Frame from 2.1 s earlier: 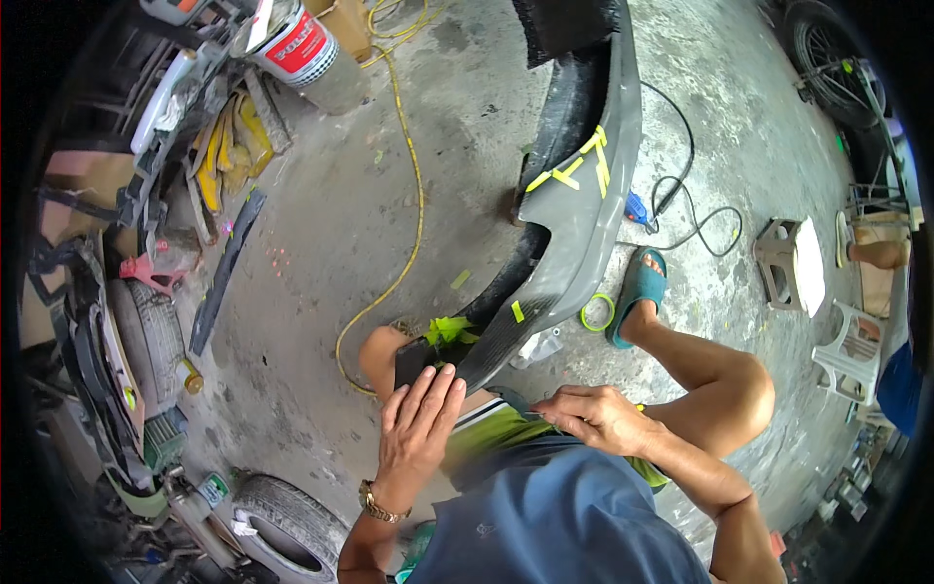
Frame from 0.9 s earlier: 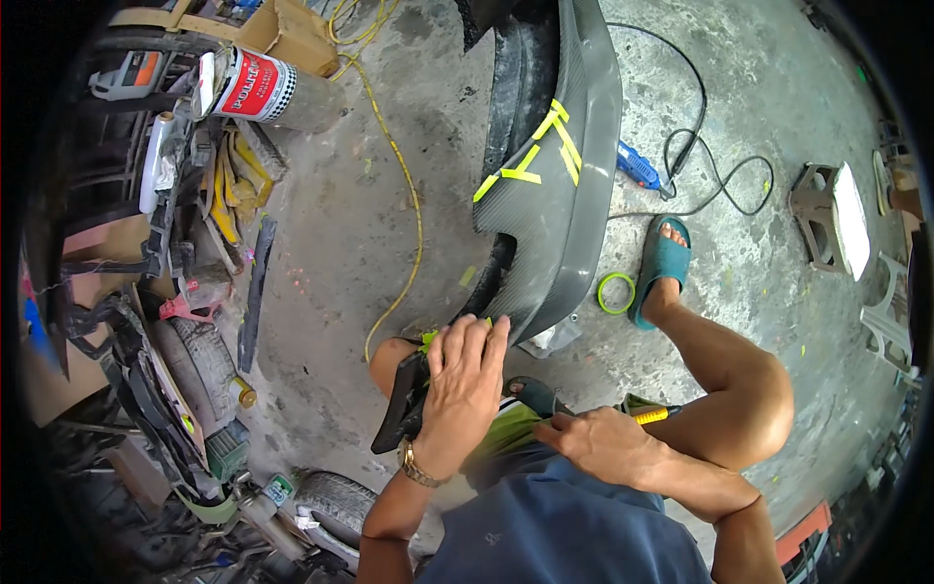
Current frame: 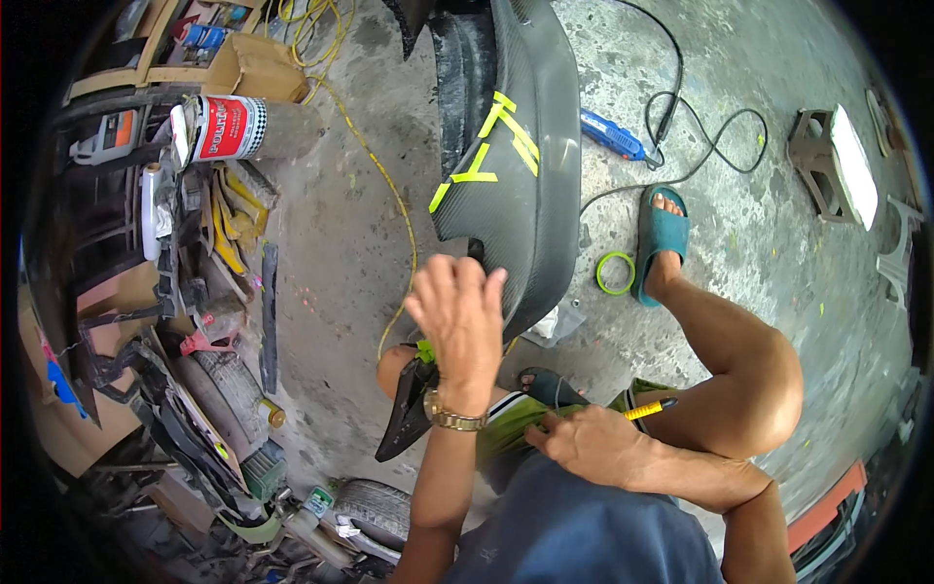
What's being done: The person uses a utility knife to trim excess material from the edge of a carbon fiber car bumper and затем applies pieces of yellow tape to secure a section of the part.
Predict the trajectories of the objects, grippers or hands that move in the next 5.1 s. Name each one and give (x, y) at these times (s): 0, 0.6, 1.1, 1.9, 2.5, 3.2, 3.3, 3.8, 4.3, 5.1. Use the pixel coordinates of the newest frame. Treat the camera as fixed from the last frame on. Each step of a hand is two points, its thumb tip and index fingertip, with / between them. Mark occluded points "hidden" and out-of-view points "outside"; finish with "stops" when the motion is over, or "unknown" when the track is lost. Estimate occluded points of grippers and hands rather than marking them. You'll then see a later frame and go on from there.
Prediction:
carbon fiber car bumper: (518, 175) (526, 177) (527, 175) (494, 184) (506, 164) (519, 164) stops
yellow utility knife: (620, 418) hidden hidden (523, 349) (524, 325) stops
left hand: (503, 272)/(477, 277) (453, 428)/(416, 375) (425, 417)/(366, 372) (413, 422)/(379, 404) (409, 419)/(383, 415) (413, 414)/(383, 407) stops
right hand: (558, 444)/(545, 433) (546, 374)/(533, 348) (508, 368)/(506, 312) (502, 323)/(492, 331) (506, 317)/(499, 322) (502, 315)/(508, 318) stops

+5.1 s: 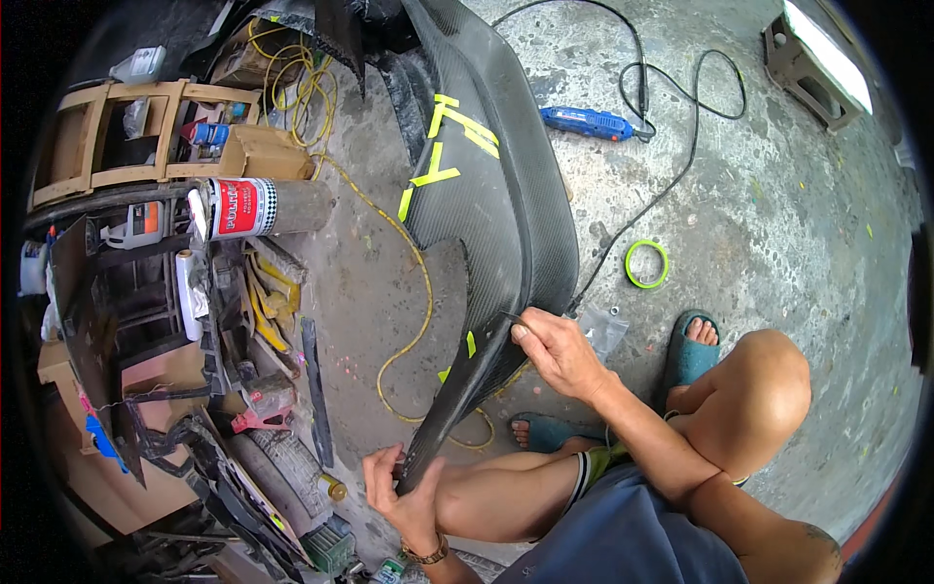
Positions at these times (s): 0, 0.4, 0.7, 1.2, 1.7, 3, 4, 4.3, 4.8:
yellow utility knife: (537, 330) (538, 328) (538, 331) (539, 329) (542, 356) (533, 340) (543, 333) (536, 353) (535, 351)
right hand: (515, 329)/(529, 333) (517, 329)/(529, 334) (515, 330)/(530, 335) (517, 327)/(530, 337) (526, 320)/(522, 339) (522, 313)/(527, 337) (524, 326)/(525, 334) (515, 355)/(519, 337) (512, 352)/(518, 332)

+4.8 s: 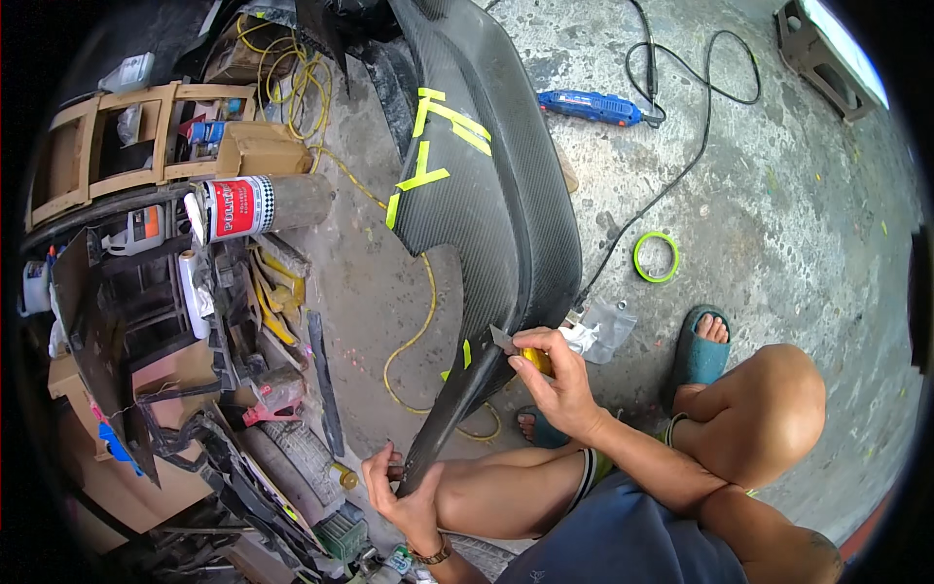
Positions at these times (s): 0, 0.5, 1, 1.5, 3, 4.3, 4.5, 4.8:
left hand: (439, 459)/(391, 443) (437, 464)/(393, 444) (440, 461)/(394, 445) (440, 463)/(394, 444) (445, 461)/(406, 477) stops
right hand: (512, 359)/(518, 338) (511, 358)/(517, 343) (513, 356)/(518, 345) (527, 349)/(524, 318) (513, 355)/(515, 341) (515, 351)/(516, 335) (523, 350)/(529, 321) (505, 385)/(492, 356)

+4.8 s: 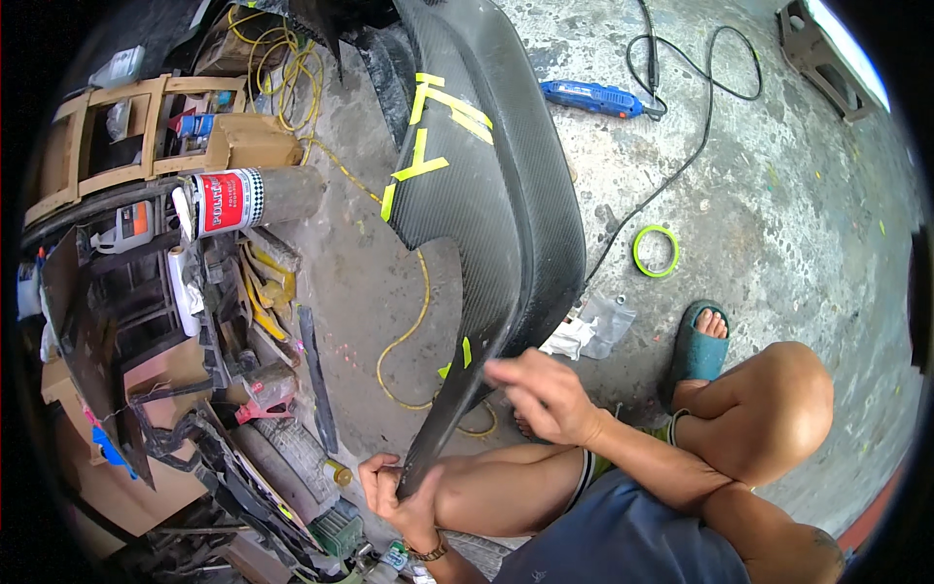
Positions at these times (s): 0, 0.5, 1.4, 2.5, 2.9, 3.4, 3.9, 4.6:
carbon fiber car bumper: (487, 153) (490, 152) (486, 154) (491, 155) (490, 153) (502, 150) (507, 144) (509, 130)
yellow utility knife: (543, 348) (540, 355) (551, 356) (505, 103) (623, 263) (560, 308) stops
left hand: (440, 462)/(404, 477) (441, 462)/(405, 475) (439, 462)/(401, 475) (517, 323)/(439, 244) (586, 363)/(580, 372) (501, 367)/(520, 362) (505, 358)/(523, 356) (520, 346)/(529, 336)
right hand: (507, 383)/(493, 354) (516, 357)/(517, 335) (521, 348)/(518, 334) (484, 104)/(488, 114) (603, 238)/(592, 243) (538, 315)/(541, 309) (535, 304)/(540, 312) (539, 295)/(542, 306)

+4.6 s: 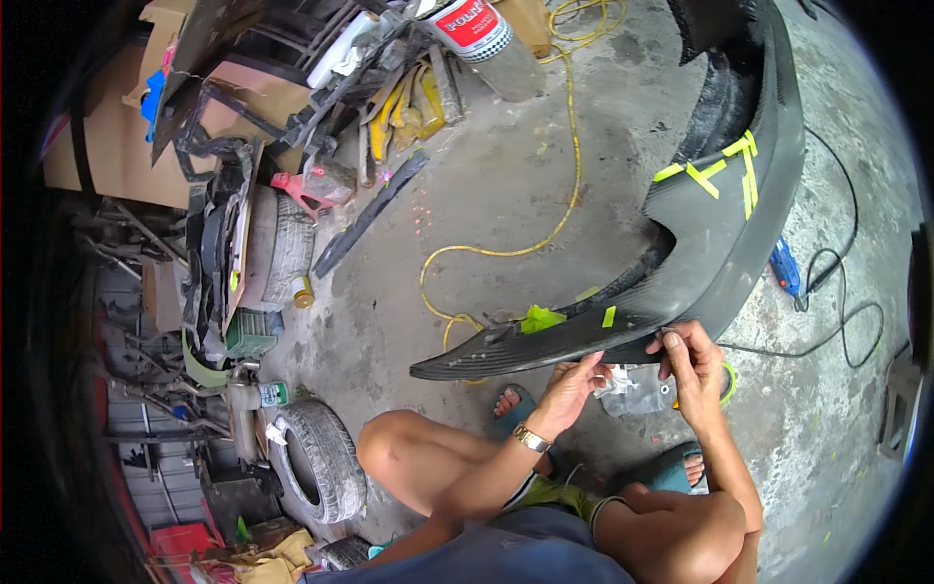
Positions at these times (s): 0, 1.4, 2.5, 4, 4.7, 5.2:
carbon fiber car bumper: (737, 216) (719, 221) stops
yellow utility knife: (676, 355) (665, 356) (663, 357) (659, 379) (656, 382) (656, 399)
right hand: (667, 331)/(658, 340) (652, 337)/(647, 342) (650, 336)/(637, 346) (650, 356)/(637, 361) (652, 337)/(635, 346) (645, 339)/(635, 351)

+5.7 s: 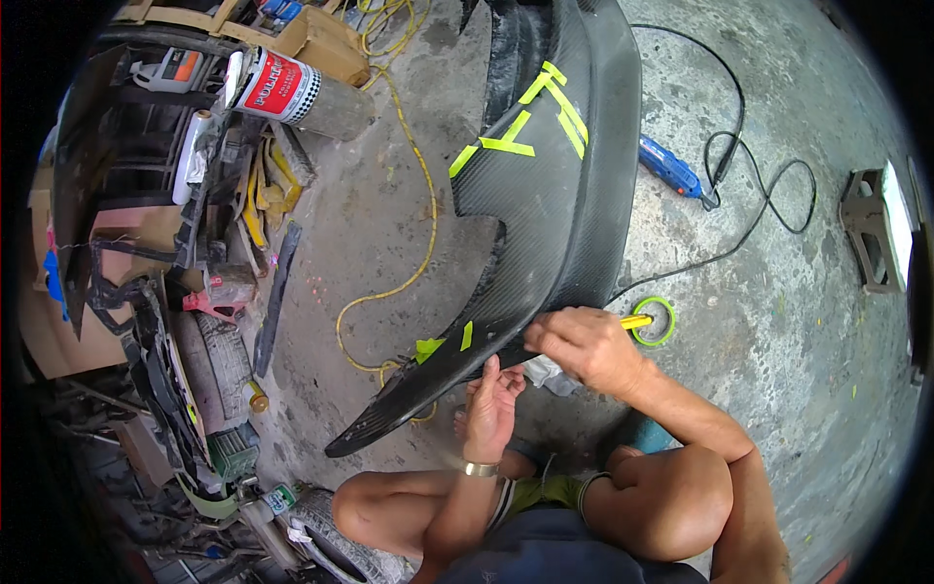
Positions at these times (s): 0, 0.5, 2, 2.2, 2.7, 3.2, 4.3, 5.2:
carbon fiber car bumper: (574, 164) (560, 166) (608, 157) (608, 157) (564, 169) stops
yellow utility knife: (601, 326) (556, 379) hidden hidden (562, 359) (539, 381) stops
right hand: (537, 349)/(540, 335) (538, 329)/(519, 337) (697, 220)/(691, 201) (656, 11)/(635, 12) (546, 355)/(555, 341) (516, 371)/(523, 343) (512, 370)/(515, 345) (510, 369)/(515, 346)

